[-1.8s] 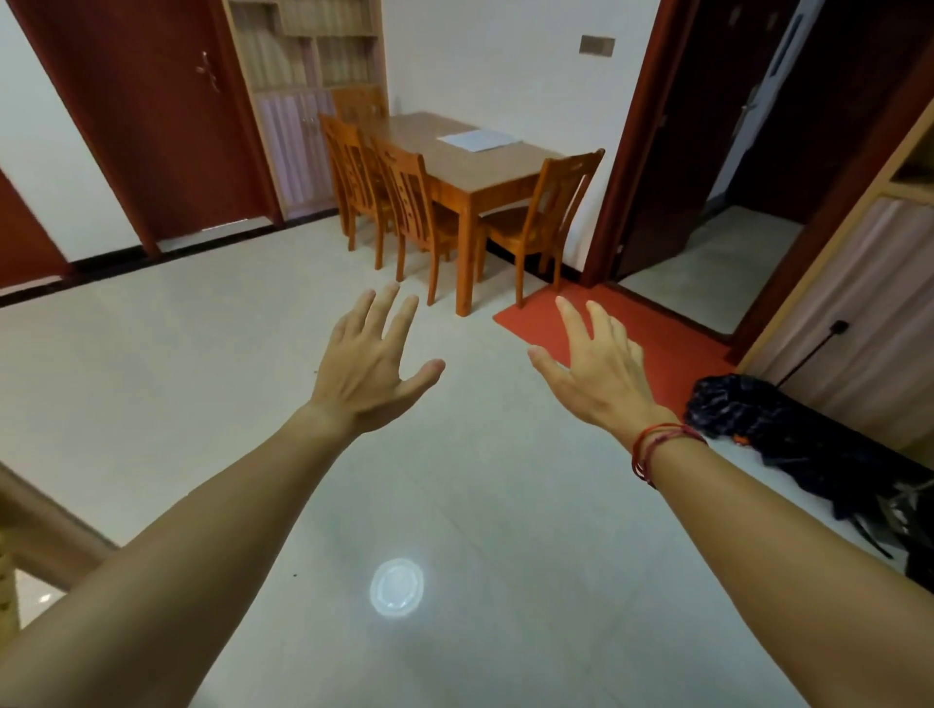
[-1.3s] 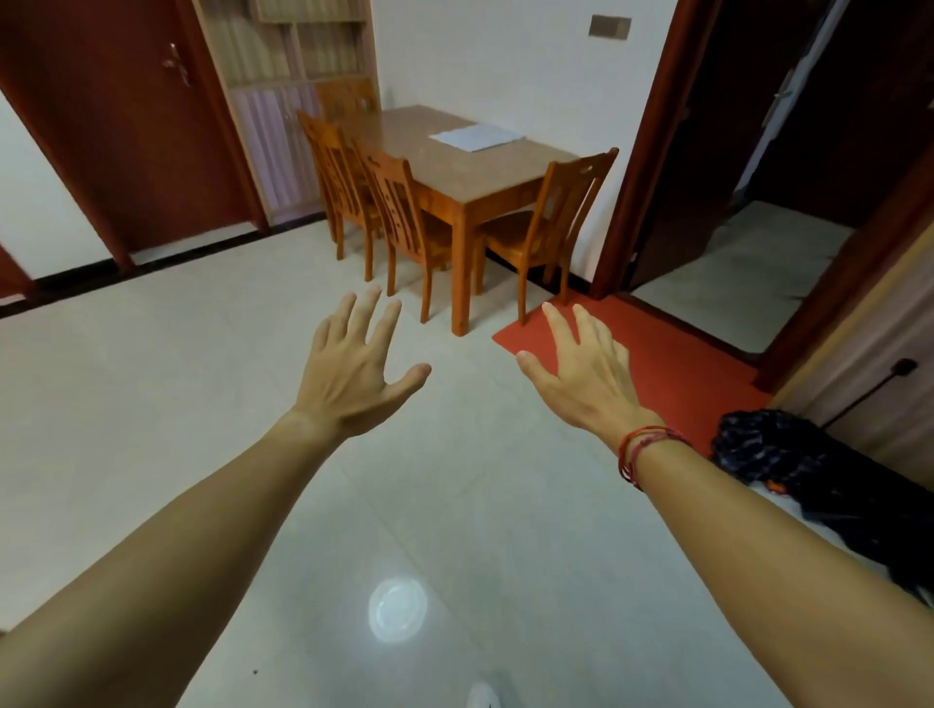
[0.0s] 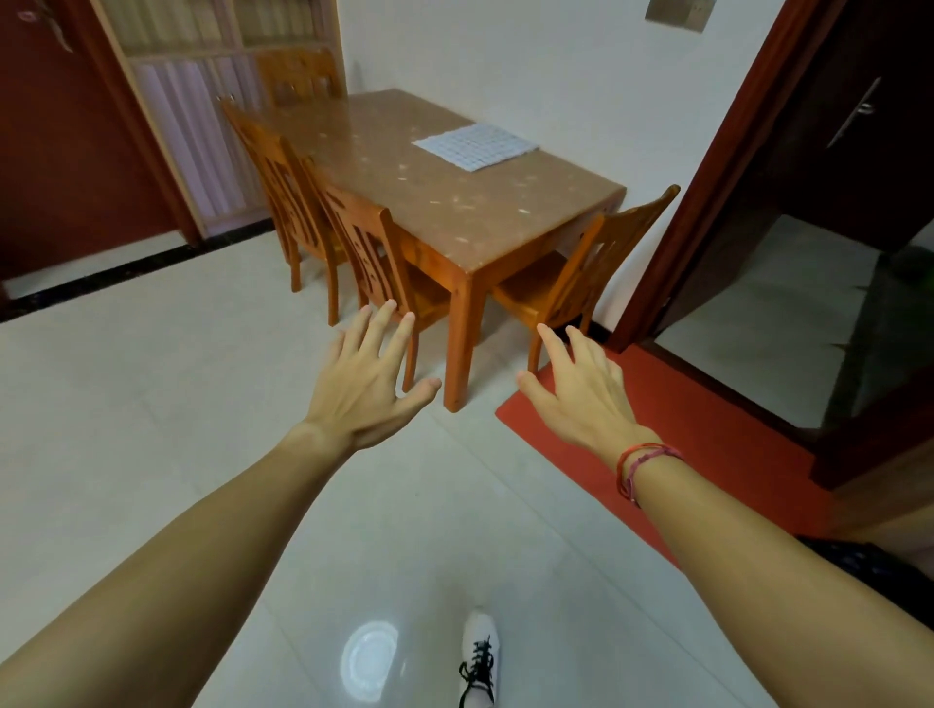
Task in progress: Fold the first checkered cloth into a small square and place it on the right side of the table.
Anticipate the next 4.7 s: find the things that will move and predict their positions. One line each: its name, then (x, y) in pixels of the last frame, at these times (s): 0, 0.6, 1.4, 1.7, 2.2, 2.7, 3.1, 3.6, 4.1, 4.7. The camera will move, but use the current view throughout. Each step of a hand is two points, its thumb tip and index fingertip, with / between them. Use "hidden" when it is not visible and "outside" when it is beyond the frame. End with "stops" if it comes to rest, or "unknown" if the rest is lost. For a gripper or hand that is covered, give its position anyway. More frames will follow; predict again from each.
left hand: (438, 370)/(405, 313) (466, 221)/(444, 188) (451, 158)/(439, 140) (456, 148)/(444, 135) unknown
right hand: (523, 368)/(545, 322) (523, 228)/(536, 205) (490, 166)/(499, 150) (490, 140)/(501, 140) unknown

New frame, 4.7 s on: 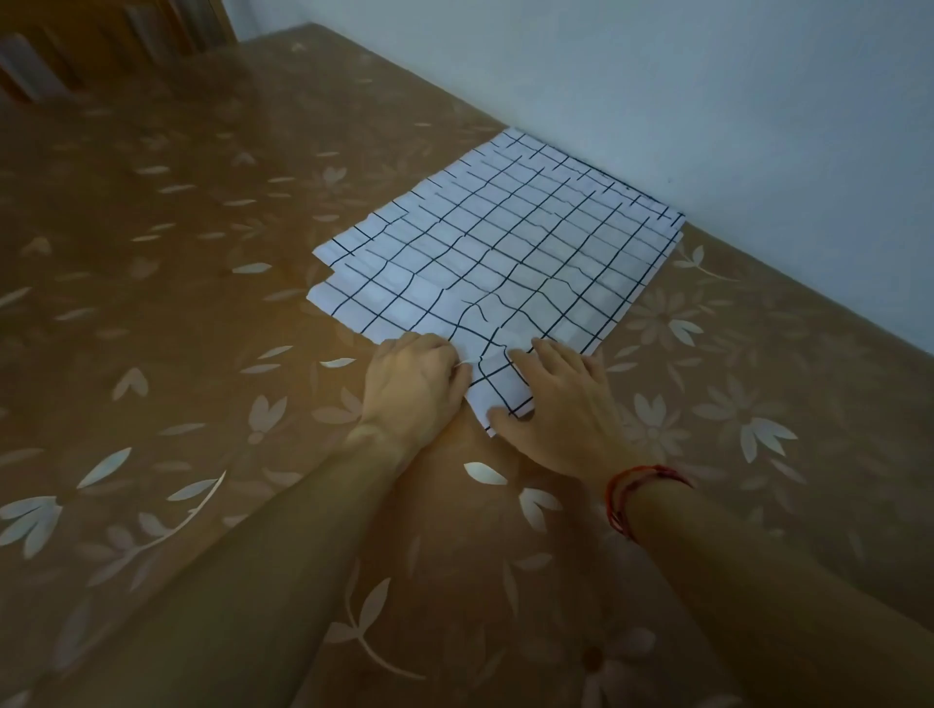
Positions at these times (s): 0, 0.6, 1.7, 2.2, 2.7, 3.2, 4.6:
white checkered cloth: (496, 273) (494, 362) outside outside (581, 683) (573, 631) (562, 678)
left hand: (459, 362)/(440, 384) (500, 546)/(471, 481) outside outside (367, 665)/(351, 615) (371, 657)/(343, 619) outside
right hand: (493, 412)/(514, 352) (609, 507)/(572, 475) outside outside outside (759, 623)/(765, 630) outside

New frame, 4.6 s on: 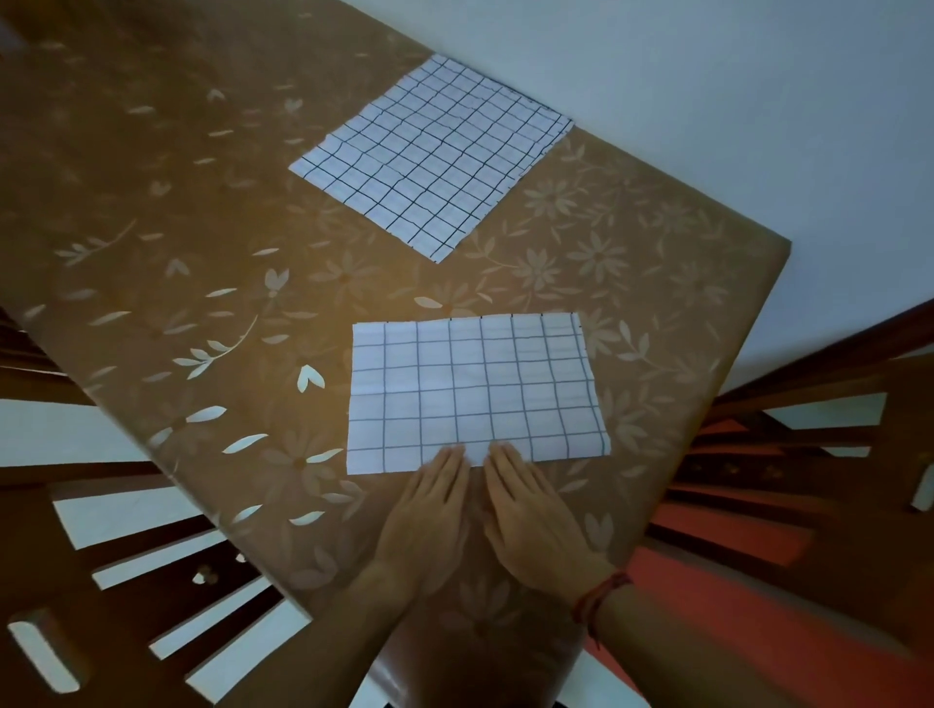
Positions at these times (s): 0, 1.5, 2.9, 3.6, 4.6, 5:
white checkered cloth: (473, 390) (473, 392) (475, 390) (479, 385) (484, 422) (484, 467)
left hand: (465, 506)/(466, 464) (375, 519)/(360, 486) (493, 450)/(491, 404) (492, 441)/(491, 387) (436, 495)/(446, 452) (421, 545)/(427, 515)
right hand: (489, 509)/(495, 461) (556, 500)/(586, 464) (591, 358)/(585, 367) (577, 378)/(578, 395) (567, 480)/(571, 452) (559, 507)/(561, 499)

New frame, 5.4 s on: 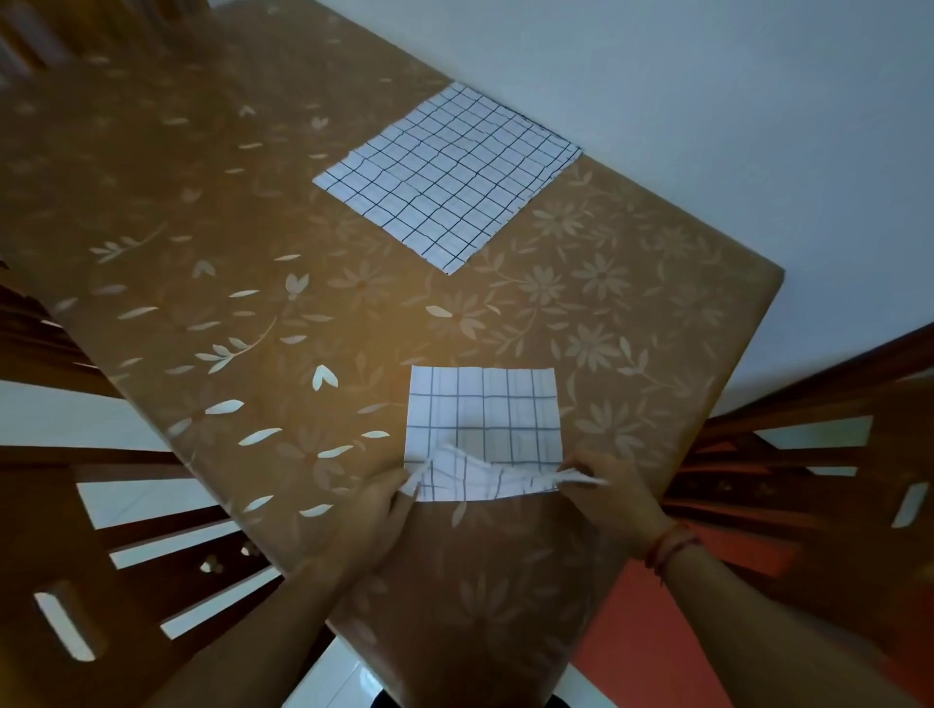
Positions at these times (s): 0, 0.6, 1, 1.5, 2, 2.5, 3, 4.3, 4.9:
white checkered cloth: (485, 436) (485, 419) (484, 423) (480, 419) (484, 419) (482, 423) (482, 422) (486, 421) (495, 420)
left hand: (413, 474)/(422, 471) (412, 455)/(410, 412) (406, 464)/(411, 437) (424, 450)/(416, 364) (428, 471)/(417, 370) (425, 476)/(418, 366) (428, 476)/(420, 366) (453, 469)/(456, 426) (458, 466)/(459, 413)
right hand: (557, 481)/(564, 488) (556, 440)/(565, 449) (555, 442)/(564, 449) (483, 421)/(498, 383) (415, 446)/(433, 399) (488, 465)/(508, 415) (523, 465)/(544, 414) (545, 380)/(548, 417) (546, 414)/(548, 434)

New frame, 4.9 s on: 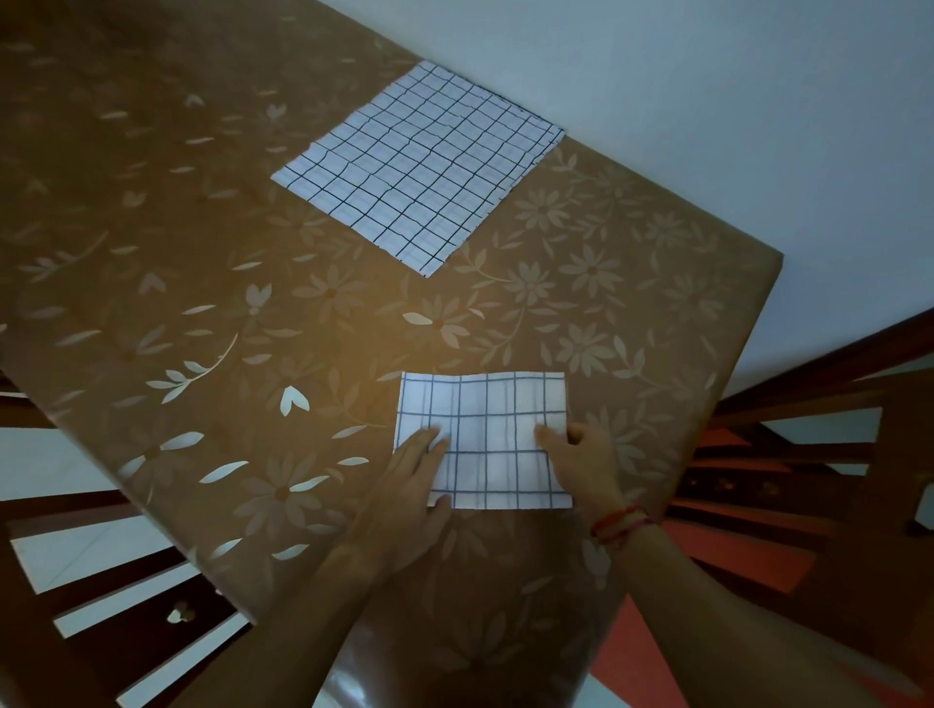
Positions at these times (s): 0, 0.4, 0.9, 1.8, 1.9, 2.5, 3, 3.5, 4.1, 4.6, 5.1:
white checkered cloth: (483, 439) (472, 436) (467, 466) (465, 467) (463, 464) stops
left hand: (446, 493)/(444, 434) (454, 508)/(442, 446) (440, 528)/(438, 477) (399, 502)/(396, 489) (396, 495)/(393, 477) (398, 480)/(400, 435) (398, 479)/(392, 434) (397, 483)/(392, 434) (398, 482)/(394, 436) (397, 485)/(394, 442) (397, 482)/(396, 432)
right hand: (539, 430)/(542, 452) (506, 466)/(513, 469) (526, 505)/(534, 473) (520, 486)/(529, 493) (521, 478)/(524, 473) (472, 460)/(484, 422) (407, 477)/(414, 431) (489, 487)/(499, 433) (523, 479)/(523, 424) (496, 437)/(486, 397) (486, 422)/(488, 435)

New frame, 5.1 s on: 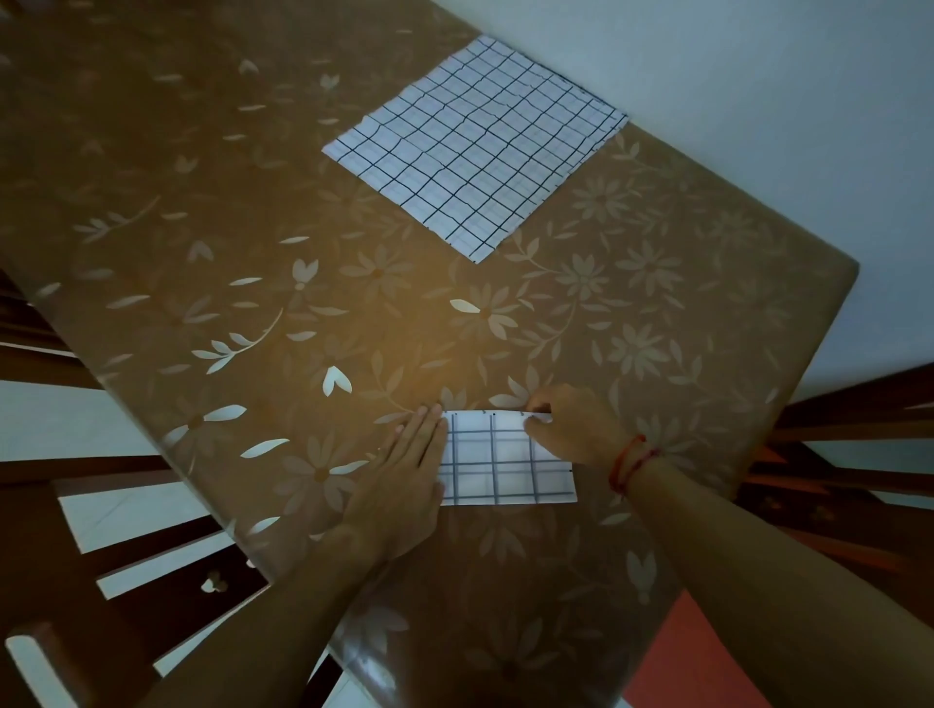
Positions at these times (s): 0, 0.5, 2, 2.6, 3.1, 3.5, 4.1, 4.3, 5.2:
left hand: (439, 474)/(439, 422) (470, 509)/(473, 445) (454, 493)/(444, 473) (452, 482)/(449, 448) (449, 492)/(450, 445) (449, 486)/(448, 442) (450, 485)/(449, 445) (451, 485)/(450, 445) (465, 459)/(454, 414)
right hand: (533, 420)/(536, 433) (544, 460)/(547, 460) (529, 483)/(533, 444) (523, 471)/(540, 429) (462, 486)/(455, 436) (531, 487)/(529, 442) (525, 475)/(519, 425) (519, 465)/(515, 414) (534, 456)/(532, 452)

